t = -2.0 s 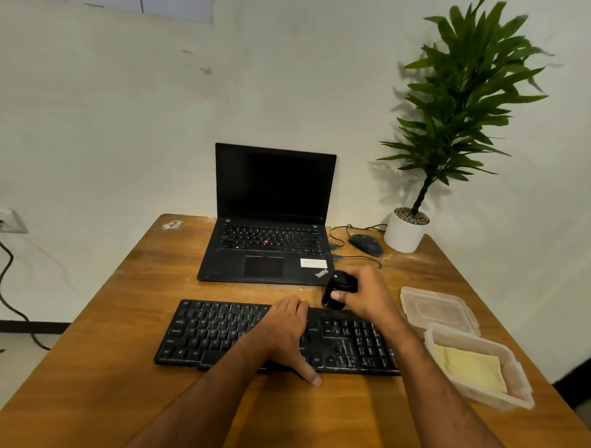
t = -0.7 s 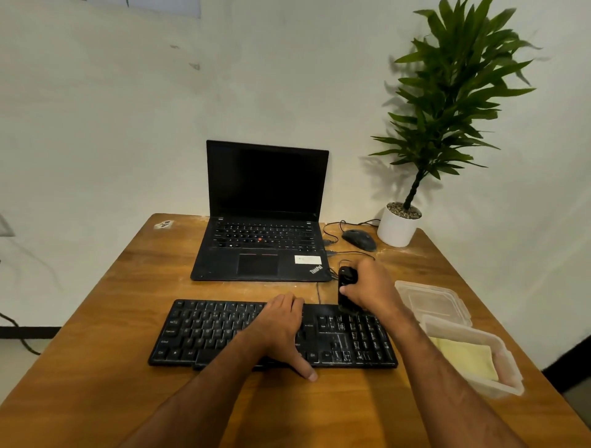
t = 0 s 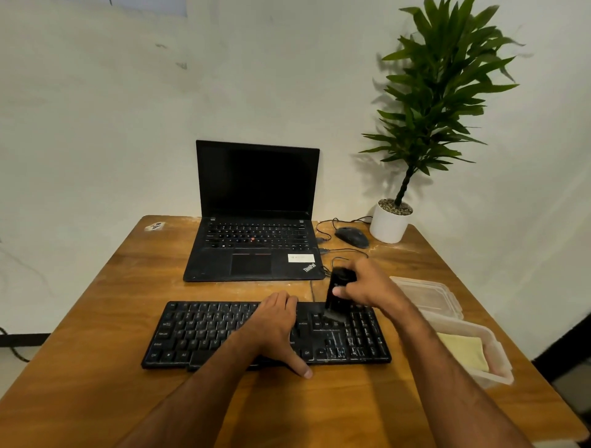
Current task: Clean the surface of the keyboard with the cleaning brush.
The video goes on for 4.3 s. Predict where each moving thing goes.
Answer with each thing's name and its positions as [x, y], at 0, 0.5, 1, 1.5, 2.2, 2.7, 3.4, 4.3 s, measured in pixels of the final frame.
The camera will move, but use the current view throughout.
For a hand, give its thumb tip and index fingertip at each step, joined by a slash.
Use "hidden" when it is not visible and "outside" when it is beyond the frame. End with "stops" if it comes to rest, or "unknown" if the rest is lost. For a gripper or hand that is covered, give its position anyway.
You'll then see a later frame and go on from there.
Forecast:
black cleaning brush: [339, 293] [322, 295] [329, 307] [338, 302] [335, 301] [350, 283] [337, 311] [340, 322]
right hand: [334, 292]/[335, 277] [317, 296]/[317, 280] [322, 313]/[321, 297] [336, 310]/[339, 299] [330, 295]/[335, 288] [346, 281]/[352, 281] [328, 312]/[331, 297] [330, 324]/[331, 308]

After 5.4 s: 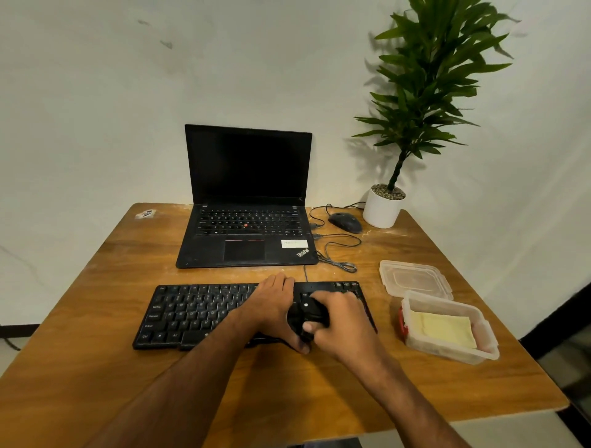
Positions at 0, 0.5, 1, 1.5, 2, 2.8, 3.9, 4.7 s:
black cleaning brush: [310, 314] [329, 308] [336, 297] [346, 305] [363, 271] [325, 268] [345, 271] [341, 279]
black computer keyboard: [257, 314] [256, 314] [255, 314] [254, 314] [235, 313] stops
right hand: [305, 324]/[306, 305] [322, 313]/[322, 294] [331, 295]/[339, 287] [336, 299]/[345, 287] [352, 266]/[361, 257] [319, 272]/[322, 259] [341, 277]/[340, 265] [336, 284]/[336, 269]

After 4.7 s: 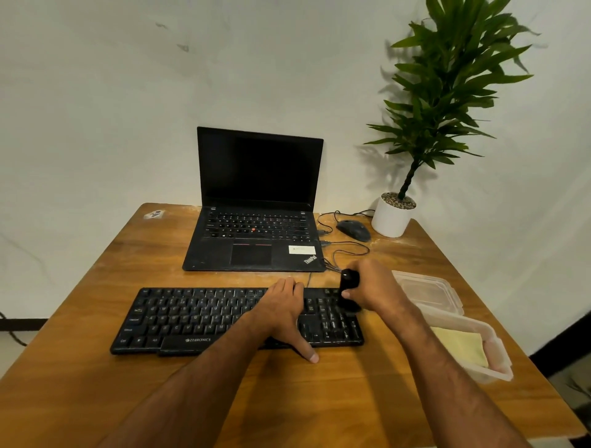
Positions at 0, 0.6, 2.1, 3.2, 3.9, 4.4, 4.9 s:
black cleaning brush: [349, 289] [337, 284] [353, 311] [352, 288] [355, 303] [359, 319] [369, 314]
right hand: [343, 294]/[344, 278] [329, 284]/[332, 270] [343, 316]/[342, 296] [344, 280]/[348, 266] [344, 301]/[350, 280] [348, 312]/[350, 288] [362, 314]/[360, 293]

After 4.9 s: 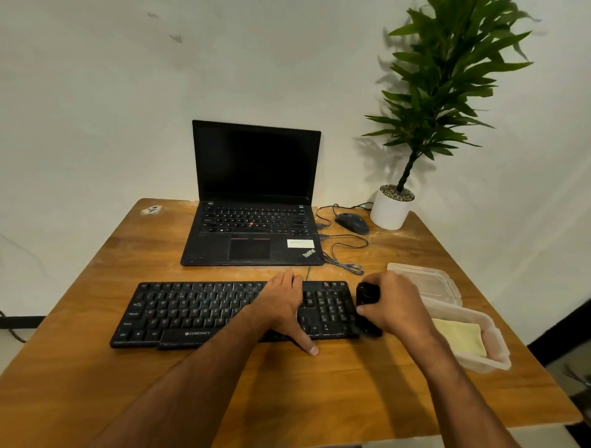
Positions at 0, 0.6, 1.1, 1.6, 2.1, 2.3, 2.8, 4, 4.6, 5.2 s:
black cleaning brush: [368, 306] [370, 279] [366, 275] [370, 289] [374, 297] [376, 308] [378, 317] [366, 315] [358, 300] [367, 307]
right hand: [361, 306]/[359, 286] [366, 268]/[373, 264] [359, 270]/[366, 255] [364, 286]/[368, 266] [367, 291]/[373, 272] [369, 299]/[374, 282] [368, 307]/[383, 299] [358, 317]/[365, 300] [346, 294]/[364, 288] [369, 308]/[362, 303]

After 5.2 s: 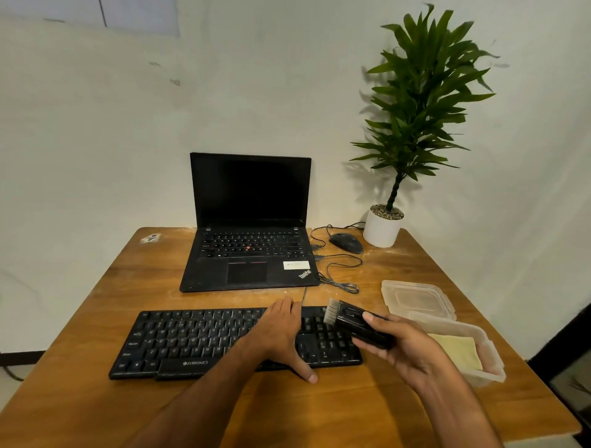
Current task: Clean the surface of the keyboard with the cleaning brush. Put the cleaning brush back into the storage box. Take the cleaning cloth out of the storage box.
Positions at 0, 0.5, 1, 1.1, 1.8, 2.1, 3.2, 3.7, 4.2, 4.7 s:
black cleaning brush: [359, 324] [342, 333] [350, 334] [348, 333] [370, 336] [387, 348] [397, 365] stops
yellow cleaning cloth: [455, 352] [455, 352] [455, 352] [455, 352] [455, 352] [455, 352] [455, 352] [459, 340] [462, 329] [465, 317]
left hand: [315, 377]/[304, 308] [321, 381]/[306, 311] [347, 347]/[344, 300] [348, 341]/[346, 301] [363, 346]/[370, 307] [377, 364]/[382, 330] [401, 339]/[410, 316] [452, 348]/[454, 338] [458, 349]/[453, 337] [458, 303]/[455, 290]
right hand: [363, 325]/[357, 321] [343, 343]/[337, 326] [342, 328]/[344, 326] [340, 329]/[343, 326] [365, 331]/[366, 317] [389, 381]/[393, 339] [451, 352]/[456, 336] [475, 349]/[467, 342] [473, 348]/[470, 345] [485, 297]/[474, 295]

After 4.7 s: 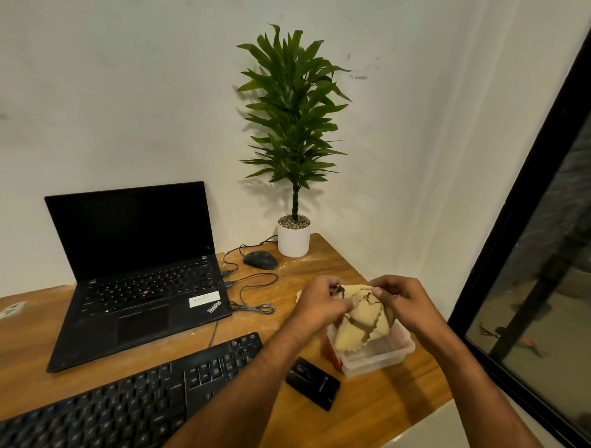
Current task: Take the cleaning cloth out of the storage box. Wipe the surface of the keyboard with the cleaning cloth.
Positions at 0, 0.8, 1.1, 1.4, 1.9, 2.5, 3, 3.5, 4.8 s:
black computer keyboard: [135, 404] [135, 404] [135, 404] [135, 404] [135, 404] [135, 404] [135, 404] [143, 412] [151, 395]
yellow cleaning cloth: [361, 315] [290, 298] [280, 299] [276, 302] [245, 316] [178, 353] [100, 389] [69, 419] [20, 429]
left hand: [354, 302]/[350, 290] [258, 284]/[274, 297] [259, 302]/[266, 290] [246, 285]/[259, 289] [223, 273]/[234, 290] [152, 357]/[148, 336] [55, 392]/[42, 380] outside outside
right hand: [375, 290]/[365, 291] [300, 287]/[291, 272] [289, 282]/[280, 266] [296, 282]/[284, 257] [253, 319]/[258, 288] [175, 355]/[178, 329] [70, 394]/[76, 388] [32, 426]/[37, 379] outside

